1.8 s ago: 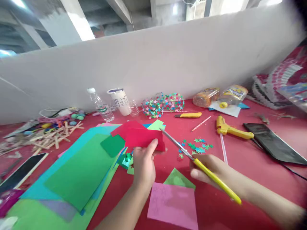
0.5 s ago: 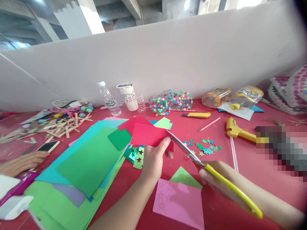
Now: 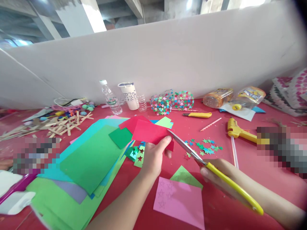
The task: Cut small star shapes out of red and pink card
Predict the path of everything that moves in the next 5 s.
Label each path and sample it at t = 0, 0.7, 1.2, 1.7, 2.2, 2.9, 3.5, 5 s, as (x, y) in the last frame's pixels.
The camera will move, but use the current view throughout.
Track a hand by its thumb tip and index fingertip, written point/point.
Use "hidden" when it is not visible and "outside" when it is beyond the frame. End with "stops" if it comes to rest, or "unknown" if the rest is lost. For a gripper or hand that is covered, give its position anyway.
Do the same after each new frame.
red card strip with star cutout: (153, 134) (152, 133) (153, 133) (157, 138) (158, 140) (157, 137) (154, 121) (158, 118)
left hand: (169, 137)/(168, 152) (169, 137)/(168, 152) (164, 133)/(163, 137) (168, 135)/(169, 146) (169, 136)/(171, 149) (166, 134)/(167, 144) (163, 127)/(159, 134) (167, 133)/(162, 140)
right hand: (193, 170)/(214, 182) (192, 171)/(215, 180) (195, 167)/(212, 181) (200, 169)/(207, 189) (198, 167)/(201, 191) (195, 166)/(211, 188) (197, 167)/(212, 182) (191, 169)/(212, 181)

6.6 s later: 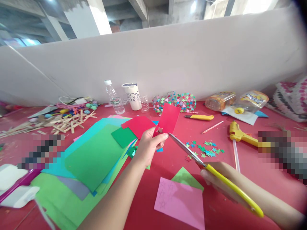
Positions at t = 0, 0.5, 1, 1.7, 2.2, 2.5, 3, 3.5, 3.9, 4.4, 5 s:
red card strip with star cutout: (167, 121) (167, 121) (167, 119) (161, 128) (162, 129) (162, 129) (161, 125) (169, 117) (171, 118) (175, 120) (179, 121)
left hand: (169, 135)/(161, 139) (169, 135)/(160, 139) (167, 133)/(163, 138) (173, 136)/(170, 143) (173, 136)/(170, 147) (173, 136)/(169, 146) (172, 135)/(169, 140) (172, 134)/(172, 136) (169, 131)/(169, 136) (168, 133)/(169, 140) (169, 133)/(168, 140)

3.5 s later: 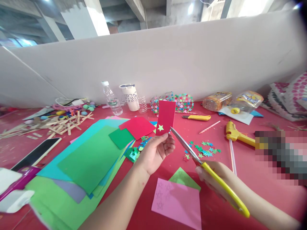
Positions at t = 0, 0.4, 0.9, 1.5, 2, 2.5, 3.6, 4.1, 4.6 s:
red card strip with star cutout: (166, 118) (167, 119) (171, 121) (175, 122) (177, 124) (176, 128) (175, 130) (174, 127) (175, 127)
left hand: (168, 134)/(169, 137) (165, 132)/(166, 137) (165, 133)/(166, 141) (165, 134)/(165, 141) (166, 136)/(165, 141) (165, 137)/(162, 143) (165, 138)/(162, 143) (162, 135)/(160, 142) (162, 136)/(160, 142)
right hand: (189, 168)/(205, 180) (189, 170)/(205, 182) (193, 171)/(208, 185) (190, 169)/(210, 183) (189, 169)/(211, 184) (189, 170)/(209, 185) (188, 168)/(206, 184) (199, 167)/(206, 185) (198, 167)/(206, 185)

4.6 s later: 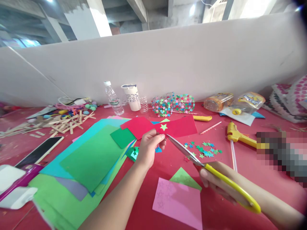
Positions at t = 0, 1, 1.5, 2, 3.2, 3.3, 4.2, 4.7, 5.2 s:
red card strip with star cutout: (177, 127) (171, 121) (171, 121) (177, 124) (179, 130) (178, 131) (178, 135) stops
left hand: (164, 136)/(162, 142) (171, 137)/(172, 142) (170, 137)/(171, 143) (165, 134)/(164, 140) (169, 134)/(165, 140) (169, 134)/(165, 138) (163, 131)/(162, 132) (163, 131)/(162, 134) (165, 132)/(163, 135)
right hand: (200, 167)/(207, 185) (197, 169)/(208, 190) (197, 169)/(208, 186) (196, 166)/(208, 189) (196, 165)/(205, 190) (195, 165)/(203, 190) (197, 169)/(201, 193) stops

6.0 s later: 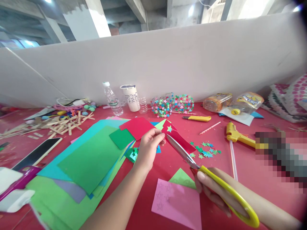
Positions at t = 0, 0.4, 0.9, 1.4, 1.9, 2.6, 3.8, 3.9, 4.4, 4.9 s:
red card strip with star cutout: (177, 139) (178, 140) (178, 141) (178, 143) (178, 143) (178, 141) (177, 140) (179, 140) (183, 133) (181, 131)
right hand: (196, 170)/(201, 194) (193, 171)/(200, 192) (194, 170)/(205, 191) (195, 171)/(202, 193) (194, 170)/(205, 193) (195, 168)/(207, 190) (195, 168)/(207, 189) (198, 170)/(208, 189) (196, 171)/(204, 192) (192, 170)/(202, 192)

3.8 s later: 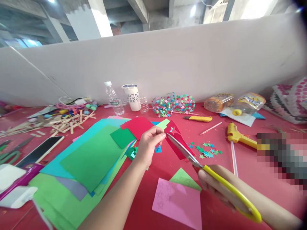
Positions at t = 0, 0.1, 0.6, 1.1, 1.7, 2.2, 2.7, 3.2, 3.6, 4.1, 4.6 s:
red card strip with star cutout: (178, 140) (180, 140) (184, 133) (182, 131) (181, 130) (183, 132) (174, 136) (173, 136) (173, 138) stops
right hand: (196, 168)/(208, 188) (199, 169)/(208, 189) (196, 171)/(205, 192) (193, 170)/(203, 191) (196, 166)/(208, 188) (194, 166)/(207, 188) (192, 168)/(209, 188) (192, 169)/(208, 188) (195, 173)/(209, 189) stops

